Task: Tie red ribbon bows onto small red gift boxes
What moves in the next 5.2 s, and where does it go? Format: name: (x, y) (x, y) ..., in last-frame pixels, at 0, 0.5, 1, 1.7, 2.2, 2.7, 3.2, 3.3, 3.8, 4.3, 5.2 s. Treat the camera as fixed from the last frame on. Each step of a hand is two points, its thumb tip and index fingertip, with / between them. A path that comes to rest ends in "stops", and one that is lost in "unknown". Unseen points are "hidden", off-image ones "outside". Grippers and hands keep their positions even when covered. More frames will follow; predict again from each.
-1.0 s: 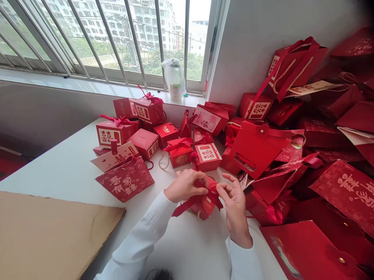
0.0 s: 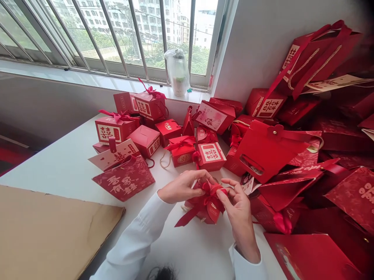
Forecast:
small red gift box with cord handles: (207, 206) (209, 208) (210, 200) stops
red satin ribbon: (210, 195) (214, 193) (213, 188) (215, 189) stops
left hand: (205, 192)/(215, 187) (203, 184)/(216, 184) (210, 174)/(211, 181) (208, 174)/(210, 183) (206, 175)/(206, 182) stops
right hand: (219, 190)/(222, 181) (216, 191)/(220, 182) (223, 187)/(229, 179) (227, 184)/(231, 178) (233, 182)/(233, 178) (228, 188)/(226, 181) (227, 186)/(225, 179) (225, 186)/(224, 179) (229, 186)/(226, 178) (232, 187)/(229, 175) (233, 186)/(228, 175)

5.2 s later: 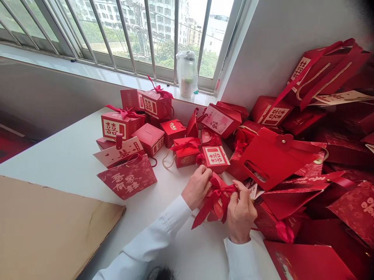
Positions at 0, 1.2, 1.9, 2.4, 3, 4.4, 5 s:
left hand: (210, 179)/(212, 183) (211, 208)/(205, 202) (192, 196)/(185, 203) (226, 192)/(226, 192) (222, 192)/(222, 190) (221, 175)/(215, 179) (221, 174)/(217, 174)
right hand: (238, 191)/(233, 180) (238, 190)/(238, 180) (237, 191)/(234, 179) (238, 192)/(235, 180) (237, 192)/(234, 180) (226, 209)/(234, 200) (223, 195)/(219, 186)

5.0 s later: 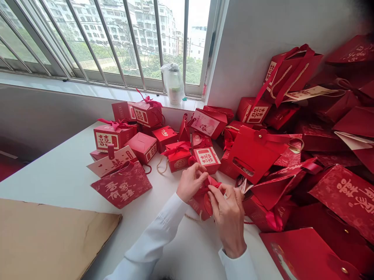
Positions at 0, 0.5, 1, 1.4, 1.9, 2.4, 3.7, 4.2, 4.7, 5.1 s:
red satin ribbon: (211, 185) (210, 191) (212, 191) (212, 191) (211, 192) (212, 191) (207, 197) (208, 193) stops
left hand: (211, 173)/(207, 174) (207, 171)/(206, 172) (206, 173)/(208, 171) (204, 174)/(208, 169) (202, 174)/(206, 168) (204, 176)/(206, 171) (201, 186)/(205, 183) (201, 181)/(200, 178) (205, 188)/(202, 177) (202, 183)/(201, 175)
right hand: (213, 193)/(209, 185) (219, 191)/(218, 185) (219, 182)/(226, 175) (222, 184)/(229, 177) (222, 184)/(230, 178) (222, 185)/(228, 178) (215, 192)/(220, 183) (217, 189)/(222, 182) (217, 188)/(224, 179) (218, 188)/(225, 178)

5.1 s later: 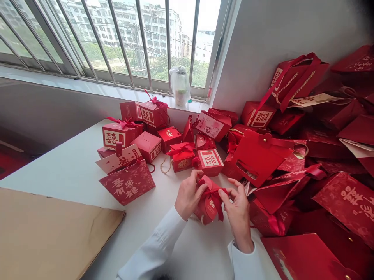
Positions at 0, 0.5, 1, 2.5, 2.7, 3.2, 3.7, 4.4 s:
left hand: (206, 183)/(204, 175) (204, 190)/(199, 184) (205, 200)/(197, 206) (209, 192)/(207, 196) (211, 190)/(209, 195) (209, 189)/(212, 195) (203, 196)/(213, 200) (211, 196)/(211, 198)
right hand: (221, 189)/(228, 179) (221, 188)/(227, 180) (218, 189)/(225, 180) (218, 193)/(213, 191) (218, 193)/(213, 192) (220, 195)/(212, 195) (226, 198)/(219, 199) (218, 192)/(213, 191)

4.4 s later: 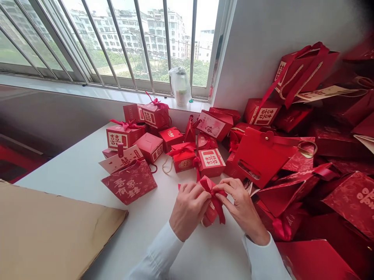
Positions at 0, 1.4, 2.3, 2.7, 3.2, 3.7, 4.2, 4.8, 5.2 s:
left hand: (210, 197)/(210, 199) (205, 193)/(202, 199) (202, 200)/(198, 191) (199, 197)/(198, 192) (195, 205)/(196, 191) (198, 195)/(195, 185) (210, 195)/(203, 177) (204, 179)/(201, 172) (202, 178)/(197, 172)
right hand: (218, 193)/(212, 192) (218, 193)/(213, 197) (224, 198)/(215, 199) (229, 185)/(225, 185) (222, 186)/(224, 178) (222, 187)/(227, 178) stops

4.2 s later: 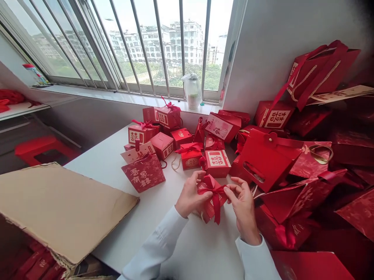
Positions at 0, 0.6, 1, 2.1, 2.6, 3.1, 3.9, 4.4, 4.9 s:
small red gift box with cord handles: (210, 201) (211, 201) (209, 200) (206, 203) (201, 209) (194, 212) (184, 208) (193, 208) (200, 206)
red satin ribbon: (214, 191) (212, 191) (209, 188) (200, 200) stops
left hand: (210, 190)/(206, 174) (206, 176)/(204, 169) (204, 175)/(200, 169) (188, 219)/(190, 195) (164, 205)/(166, 195) (157, 187)/(160, 180) (169, 189)/(173, 182) (173, 193)/(178, 189) (196, 202)/(200, 205)
right hand: (225, 186)/(231, 180) (223, 186)/(228, 179) (223, 185)/(230, 179) (224, 205)/(222, 185) (216, 222)/(217, 204) (242, 211)/(233, 208) (220, 189)/(219, 182) (233, 195)/(231, 187) (223, 212)/(222, 203)

